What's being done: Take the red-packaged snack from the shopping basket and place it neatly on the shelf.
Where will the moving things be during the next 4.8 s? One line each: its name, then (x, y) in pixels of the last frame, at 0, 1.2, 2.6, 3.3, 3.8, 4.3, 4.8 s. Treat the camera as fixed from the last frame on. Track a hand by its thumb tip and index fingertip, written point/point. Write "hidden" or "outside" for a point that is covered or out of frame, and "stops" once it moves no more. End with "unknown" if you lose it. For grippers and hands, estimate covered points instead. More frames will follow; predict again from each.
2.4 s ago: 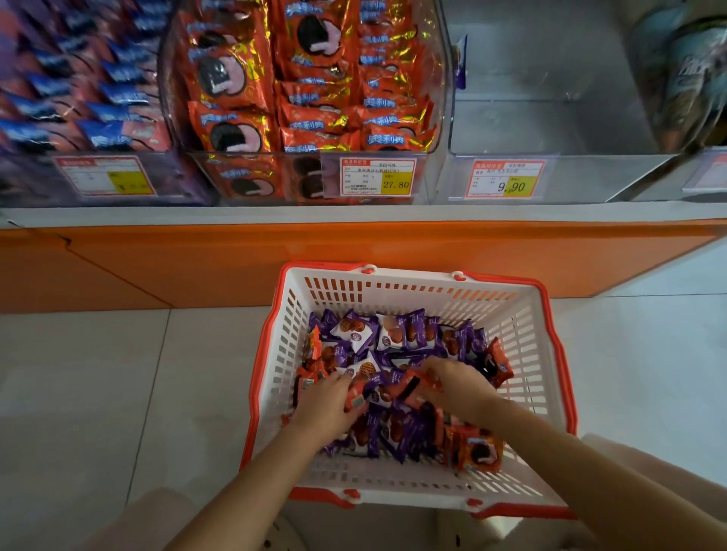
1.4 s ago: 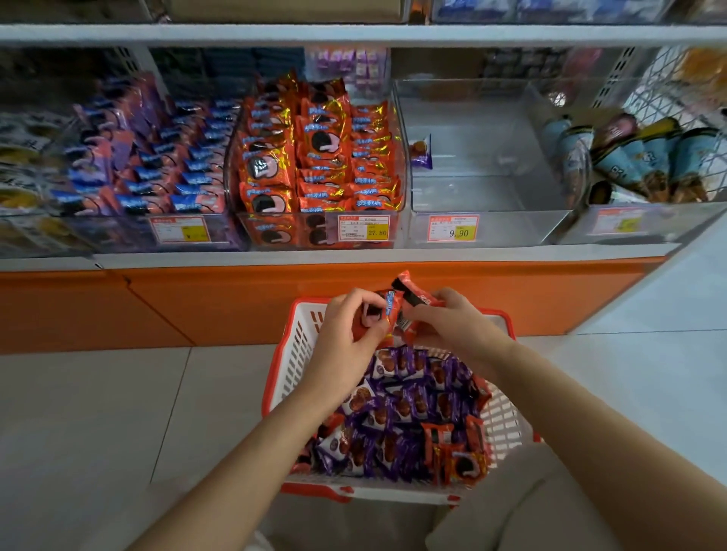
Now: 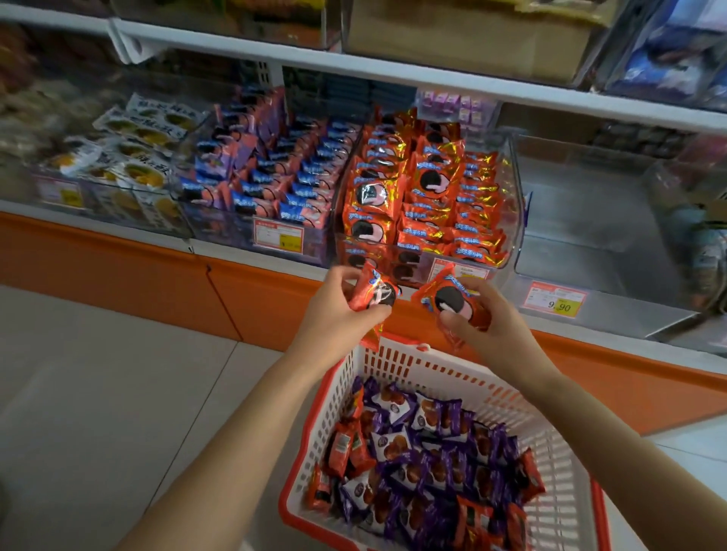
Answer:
red Oreo snack packet: (375, 295) (343, 258) (465, 197) (430, 202) (423, 201) stops
red Oreo snack packet: (450, 300) (423, 193) (428, 179) stops
red Oreo snack packet: (342, 448) (342, 448) (342, 448) (342, 448) (342, 448) (356, 446) (369, 445)
left hand: (392, 302)/(373, 269) (350, 258)/(337, 237) (388, 249)/(393, 222) (382, 271)/(393, 226) (407, 354)/(418, 330) (375, 452)/(380, 418) (350, 453)/(366, 419)
right hand: (438, 307)/(451, 275) (404, 205)/(402, 181) (461, 194)/(478, 177) (435, 195)/(441, 172) (484, 354)/(480, 340) (482, 493)/(475, 465) (458, 504)/(461, 502)

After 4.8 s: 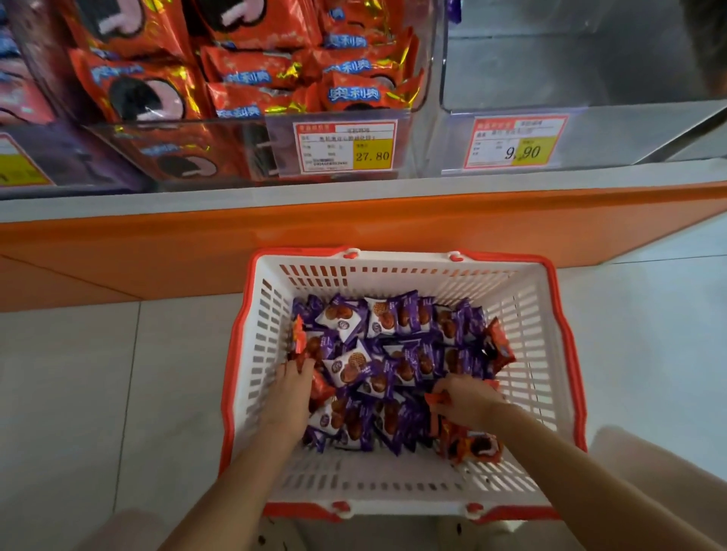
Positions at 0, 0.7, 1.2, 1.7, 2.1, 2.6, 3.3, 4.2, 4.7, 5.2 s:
red Oreo snack packet: (317, 386) (337, 370) (323, 332) (339, 332) (292, 357) (190, 174) (202, 183) outside outside outside
red Oreo snack packet: (441, 407) (411, 347) (367, 323) (379, 314) (376, 303) outside (238, 28) stops
left hand: (303, 393)/(313, 349) (337, 346)/(326, 345) (341, 321)/(332, 313) (332, 330)/(327, 287) (323, 341)/(307, 304) (210, 189)/(191, 133) (233, 194)/(215, 151) (235, 26)/outside outside outside
right hand: (429, 401)/(434, 394) (417, 331)/(428, 335) (371, 352)/(367, 311) (378, 334)/(387, 256) (366, 327)/(376, 258) (272, 41)/outside (250, 42)/outside (361, 11)/outside outside outside

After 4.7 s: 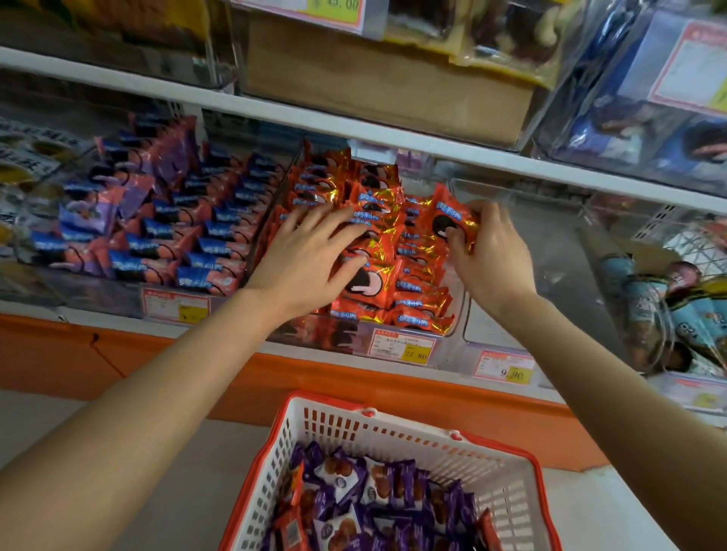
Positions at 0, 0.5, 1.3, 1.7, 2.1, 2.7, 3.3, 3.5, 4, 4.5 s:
red Oreo snack packet: (451, 220) (421, 190) (416, 187) (413, 189) (423, 191) stops
red Oreo snack packet: (296, 484) (296, 484) (296, 484) (296, 484) (296, 484) (296, 484) (296, 484) (320, 474) (348, 518) (382, 500)
red Oreo snack packet: outside outside outside outside outside outside outside outside outside (418, 521)
left hand: (360, 255)/(356, 231) (353, 258)/(351, 234) (353, 257)/(351, 233) (352, 258)/(350, 233) (341, 264)/(357, 246) (320, 503)/(345, 463) (312, 501)/(310, 465) (324, 493)/(328, 460) (341, 512)/(351, 501) (373, 495)/(387, 476)
right hand: (452, 225)/(467, 208) (437, 195)/(437, 161) (417, 180)/(423, 174) (425, 209)/(419, 174) (422, 321)/(415, 294) (450, 499)/(436, 478) outside outside outside/(425, 550) (394, 504)/(398, 500)

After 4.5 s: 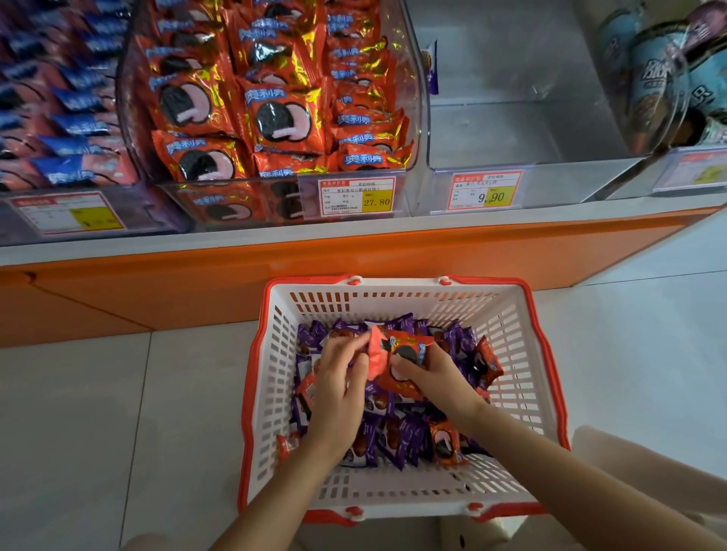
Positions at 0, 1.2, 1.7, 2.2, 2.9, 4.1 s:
red Oreo snack packet: (376, 352) (273, 224) (251, 91) (246, 100) (247, 100) (352, 3)
red Oreo snack packet: (406, 361) (391, 236) (363, 22) outside outside outside
left hand: (365, 351)/(375, 331) (270, 241)/(253, 207) (243, 103)/(225, 64) (225, 102)/(211, 85) (226, 99)/(216, 89) (290, 99)/(285, 64)
right hand: (389, 353)/(395, 348) (394, 248)/(385, 225) (364, 36)/(381, 1) outside (367, 9)/outside (374, 2)/outside

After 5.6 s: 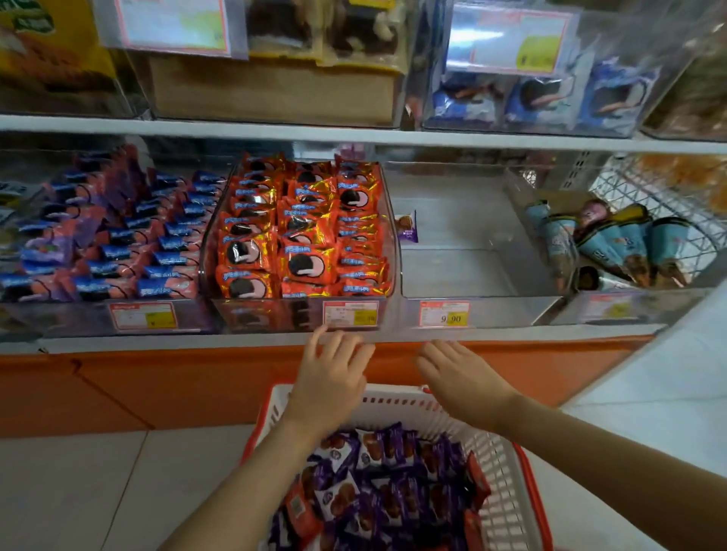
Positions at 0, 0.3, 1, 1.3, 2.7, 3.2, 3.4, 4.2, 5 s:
red Oreo snack packet: (301, 510) (303, 516) (309, 532) (313, 539) (317, 342) (296, 269) (293, 273) (309, 267) (349, 239)
red Oreo snack packet: hidden outside outside outside (369, 321) (350, 204) (355, 202) (337, 203) (337, 203)
left hand: (360, 364)/(367, 347) (341, 495)/(349, 458) (318, 527)/(308, 465) (315, 527)/(312, 487) (317, 360)/(316, 325) (270, 284)/(270, 257) (259, 288)/(266, 261) (288, 266)/(299, 262) (329, 247)/(332, 220)
right hand: (449, 412)/(419, 376) (448, 455)/(426, 437) outside/(415, 532) outside/(410, 544) (374, 336)/(377, 313) (361, 203)/(357, 171) (370, 197)/(368, 171) (303, 248)/(296, 264) (338, 258)/(336, 213)

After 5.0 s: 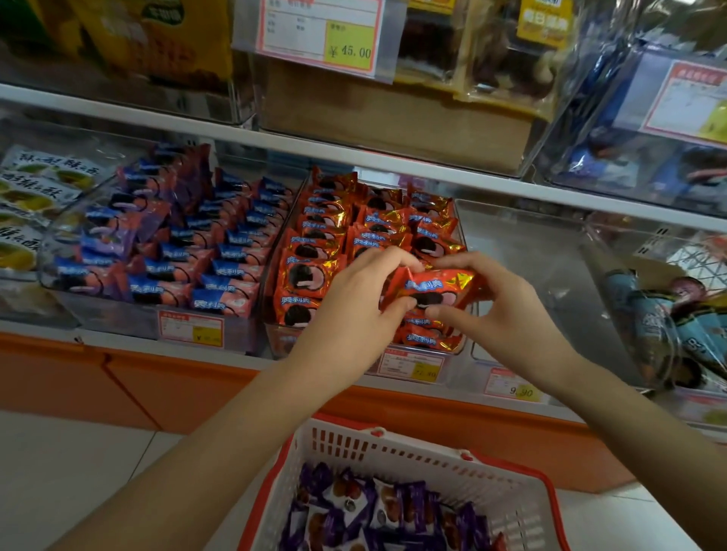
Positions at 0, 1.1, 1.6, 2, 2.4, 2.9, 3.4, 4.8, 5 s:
red Oreo snack packet: (435, 289) (431, 241) (435, 248) stops
red Oreo snack packet: outside outside outside outside outside outside (430, 545) (419, 519) (416, 503)
red Oreo snack packet: outside outside outside outside outside outside hidden (448, 513) (459, 500)
left hand: (414, 295)/(425, 267) (375, 303)/(372, 281) (368, 355)/(387, 328) outside/(363, 509) outside/(367, 527) outside/(358, 536) outside/(403, 502) (401, 517)/(397, 496) (394, 492)/(394, 476)
right hand: (423, 310)/(432, 260) (443, 253)/(432, 218) (454, 366)/(453, 354) outside/(464, 509) outside/(493, 531) outside/(497, 550) outside/(421, 519) (447, 506)/(442, 489) (463, 486)/(448, 480)

